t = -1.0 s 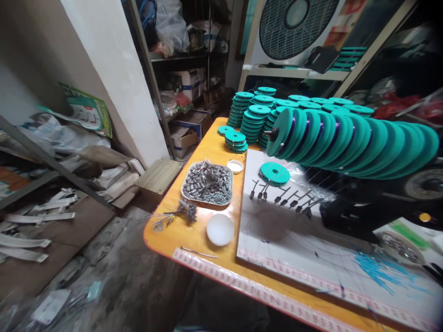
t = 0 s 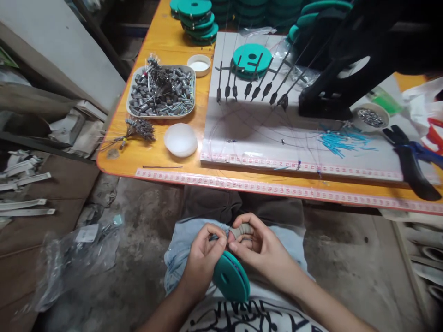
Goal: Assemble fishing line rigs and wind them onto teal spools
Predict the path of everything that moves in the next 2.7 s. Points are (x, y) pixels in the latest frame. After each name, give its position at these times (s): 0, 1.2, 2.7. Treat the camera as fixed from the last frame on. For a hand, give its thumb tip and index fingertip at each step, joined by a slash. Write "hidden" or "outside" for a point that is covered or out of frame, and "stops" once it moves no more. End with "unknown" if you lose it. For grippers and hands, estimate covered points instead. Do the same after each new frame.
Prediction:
teal spool wound with purple line: (231, 276) (234, 280) (194, 289)
left hand: (226, 237)/(223, 242) (220, 227)/(225, 235) (196, 233)/(201, 244)
right hand: (227, 246)/(235, 228) (223, 259)/(234, 236) (319, 193)/(341, 179)

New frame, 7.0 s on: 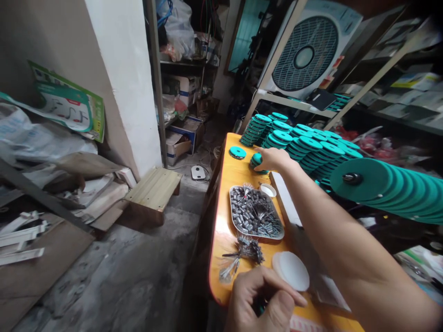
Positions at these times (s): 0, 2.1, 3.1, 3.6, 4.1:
teal foam spool: (258, 160) (261, 159) (277, 159) stops
right hand: (253, 165)/(255, 152) (256, 163)/(261, 156) outside/(385, 328) outside outside

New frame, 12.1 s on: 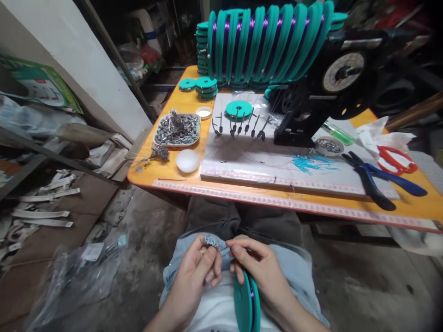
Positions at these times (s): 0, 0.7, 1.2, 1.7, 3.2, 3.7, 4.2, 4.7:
bunch of small metal swivels: (212, 243) (220, 246) (216, 251) (216, 247) (206, 240) (210, 243) stops
left hand: (217, 243)/(216, 253) (228, 253)/(223, 259) (229, 254)/(220, 256) (226, 251)/(220, 258) (214, 246)/(209, 258) (217, 249)/(213, 258) (215, 251)/(209, 263) (216, 251)/(209, 263)
right hand: (229, 244)/(223, 245) (226, 250)/(226, 255) (224, 252)/(226, 257) (224, 252)/(227, 259) (223, 252)/(221, 258) (222, 253)/(221, 260) (224, 248)/(226, 256) (225, 249)/(225, 259)

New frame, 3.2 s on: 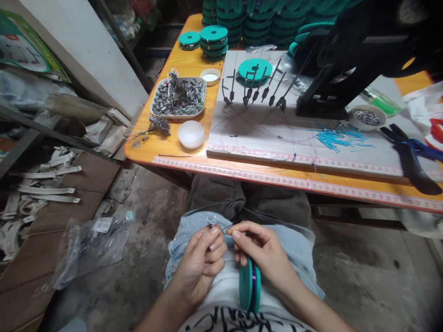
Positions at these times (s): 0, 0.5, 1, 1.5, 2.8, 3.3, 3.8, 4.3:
bunch of small metal swivels: (212, 220) (216, 223) (215, 224) (216, 224) (218, 227) (216, 227) (216, 230) (208, 226)
left hand: (221, 227)/(215, 237) (224, 230)/(219, 237) (223, 232)/(215, 242) (223, 232)/(215, 242) (227, 233)/(215, 242) (227, 233)/(212, 242) (228, 234)/(221, 240) (220, 230)/(212, 237)
right hand: (230, 232)/(227, 237) (230, 234)/(227, 240) (232, 229)/(233, 236) (232, 230)/(232, 239) (227, 240)/(227, 249) (227, 240)/(227, 249) (227, 240)/(227, 248) (216, 239)/(216, 244)

